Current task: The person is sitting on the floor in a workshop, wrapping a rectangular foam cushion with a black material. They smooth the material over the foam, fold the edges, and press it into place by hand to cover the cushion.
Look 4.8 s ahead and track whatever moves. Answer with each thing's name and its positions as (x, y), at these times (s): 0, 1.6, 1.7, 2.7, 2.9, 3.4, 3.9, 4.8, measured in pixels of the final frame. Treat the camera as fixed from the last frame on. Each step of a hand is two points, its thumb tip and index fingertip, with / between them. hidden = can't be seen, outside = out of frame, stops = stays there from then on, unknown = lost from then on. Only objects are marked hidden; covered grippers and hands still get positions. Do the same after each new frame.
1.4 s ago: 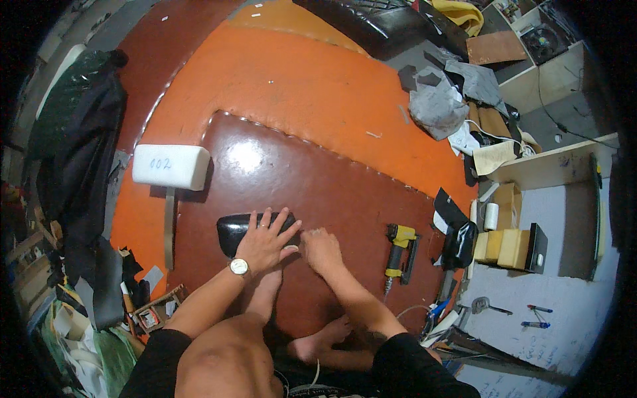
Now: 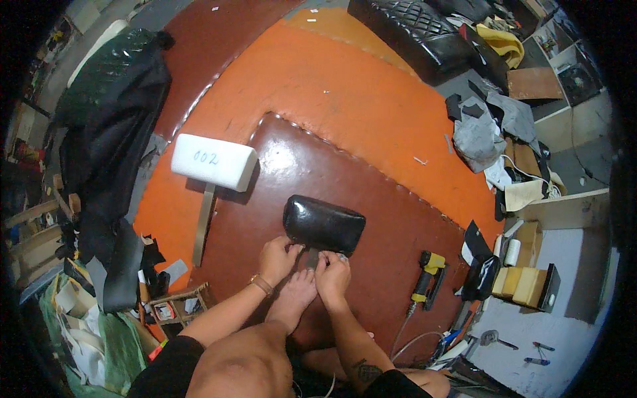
black leather headrest with metal bar: (323, 225) (323, 228) (323, 228) hidden hidden outside (334, 387) outside
left hand: (299, 245)/(294, 244) (273, 282)/(261, 251) (273, 281)/(262, 250) unknown
right hand: (322, 255)/(324, 254) (281, 226)/(314, 198) (282, 227)/(313, 197) unknown

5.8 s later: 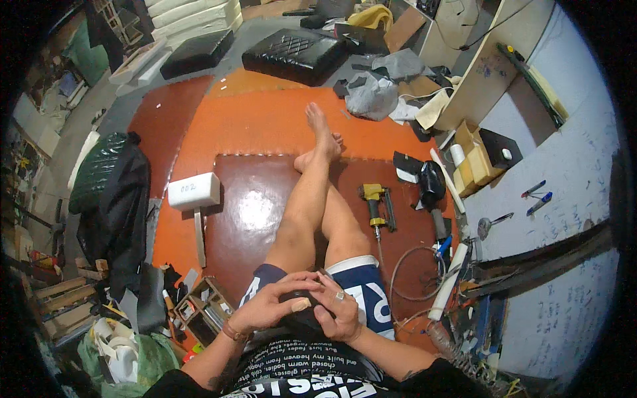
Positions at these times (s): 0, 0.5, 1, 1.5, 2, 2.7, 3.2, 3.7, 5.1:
black leather headrest with metal bar: (304, 312) (318, 299) (316, 299) (315, 284) (309, 301) (322, 285) (317, 281) (306, 232) (322, 291)
left hand: (307, 307)/(318, 285) (294, 324)/(299, 305) (296, 336)/(301, 299) (302, 305)/(291, 253) (322, 303)/(321, 278) (314, 248)/(313, 240) (303, 241)/(319, 234) (363, 226)/(332, 181) (297, 308)/(298, 247)
right hand: (312, 310)/(310, 291) (336, 293)/(342, 273) (329, 285)/(335, 267) (307, 302)/(326, 243) (316, 301)/(318, 267) (352, 250)/(337, 244) (360, 310)/(361, 287) (336, 284)/(342, 259) (348, 317)/(330, 252)

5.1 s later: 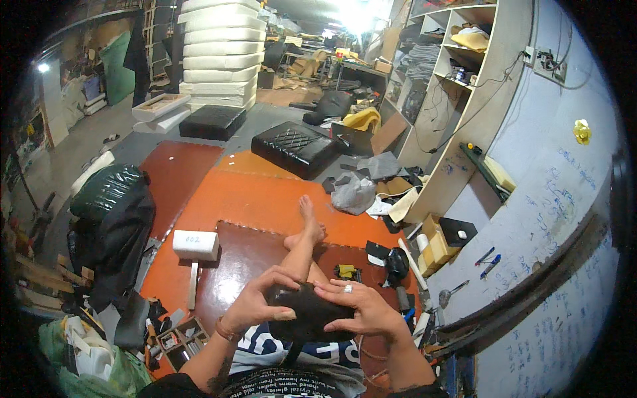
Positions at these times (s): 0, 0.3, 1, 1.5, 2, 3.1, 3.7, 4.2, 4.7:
black leather headrest with metal bar: (310, 310) (321, 294) (277, 286) (264, 282) (256, 284) (270, 286) (263, 288) stops
left hand: (295, 315)/(296, 281) (320, 297)/(312, 275) (277, 276)/(276, 270) (261, 279)/(264, 267) (254, 282)/(260, 278) (265, 274)/(265, 265) (263, 273)/(264, 266) (268, 269)/(269, 267) (266, 277)/(268, 264)
right hand: (326, 335)/(316, 287) (309, 334)/(324, 277) (277, 282)/(273, 269) (257, 288)/(275, 260) (252, 293)/(259, 277) (265, 289)/(283, 273) (258, 299)/(278, 270) (263, 288)/(282, 267) (264, 289)/(278, 270)

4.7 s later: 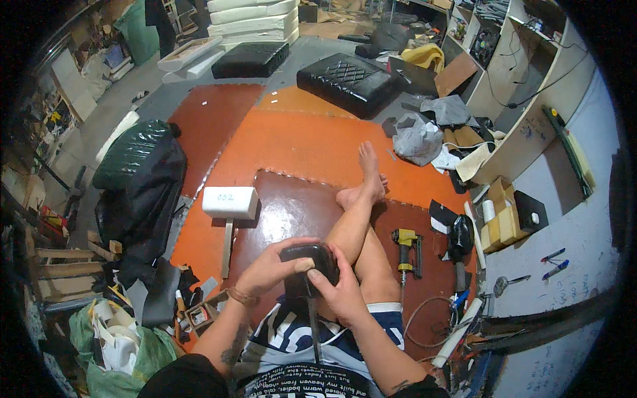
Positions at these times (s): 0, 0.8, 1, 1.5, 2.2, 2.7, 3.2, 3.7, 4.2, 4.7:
black leather headrest with metal bar: (308, 269) (318, 267) (317, 270) (298, 285) (311, 285) (311, 288) (312, 293) (314, 293) (315, 290) (319, 287)
left hand: (311, 264)/(315, 242) (317, 247)/(320, 243) (317, 246)/(320, 242) (223, 250)/(254, 274) (310, 281)/(310, 254) (315, 278)/(317, 261) (308, 269)/(312, 260) (308, 266)/(312, 260) (313, 267)/(315, 258) (315, 258)/(320, 254)
right hand: (307, 276)/(328, 246) (311, 267)/(336, 245) (311, 276)/(338, 248) (314, 313)/(320, 281) (323, 309)/(340, 272) (306, 292)/(324, 264) (304, 296)/(323, 267) (308, 303)/(323, 267) (306, 312)/(325, 259) (317, 315)/(332, 260)

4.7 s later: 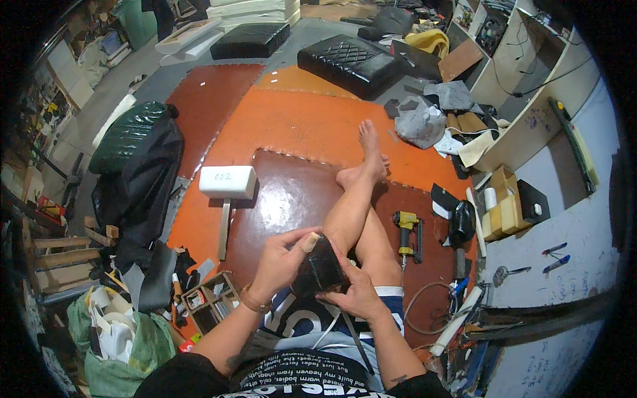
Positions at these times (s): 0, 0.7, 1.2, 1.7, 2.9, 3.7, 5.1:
black leather headrest with metal bar: (318, 268) (320, 264) (317, 258) (352, 256) (361, 271) (358, 265) (333, 229)
left hand: (314, 237)/(319, 233) (292, 229)/(318, 232) (278, 252)/(299, 229) (347, 231)/(338, 238) (356, 259)/(349, 256) (346, 262)/(340, 255) (322, 273)/(317, 248)
right hand: (316, 298)/(332, 240) (322, 285)/(331, 239) (327, 276)/(331, 247) (342, 290)/(342, 292) (360, 289)/(400, 254) (371, 247)/(386, 238) (361, 268)/(398, 230)

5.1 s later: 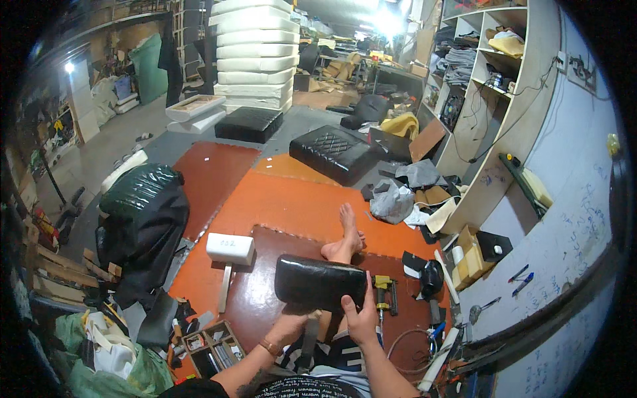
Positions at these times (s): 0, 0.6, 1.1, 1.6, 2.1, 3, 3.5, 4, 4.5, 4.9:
black leather headrest with metal bar: (320, 284) (331, 287) (331, 292) (335, 277) (273, 205) (177, 157) stops
white foam headrest marked 002: (230, 249) (230, 249) (230, 249) (230, 249) (230, 249) (229, 250) (224, 249) (240, 254) (240, 266) (240, 266)
loose black leather cover: (431, 279) (431, 279) (431, 279) (431, 279) (431, 279) (431, 279) (431, 279) (419, 276) stops
left hand: (314, 308)/(310, 293) (333, 320)/(333, 321) (327, 338)/(322, 329) (326, 337)/(321, 335) (279, 239)/(283, 243) (234, 299)/(227, 296) (236, 305)/(225, 304) (255, 299)/(251, 301) (303, 319)/(282, 297) (314, 317)/(294, 302)
right hand: (344, 295)/(369, 272) (289, 304)/(316, 263) (322, 303)/(332, 263) (352, 266)/(351, 259) (361, 339)/(371, 323) (349, 336)/(361, 326) (415, 306)/(420, 307) (429, 284)/(429, 287) (413, 288)/(423, 291) (415, 280)/(416, 287)

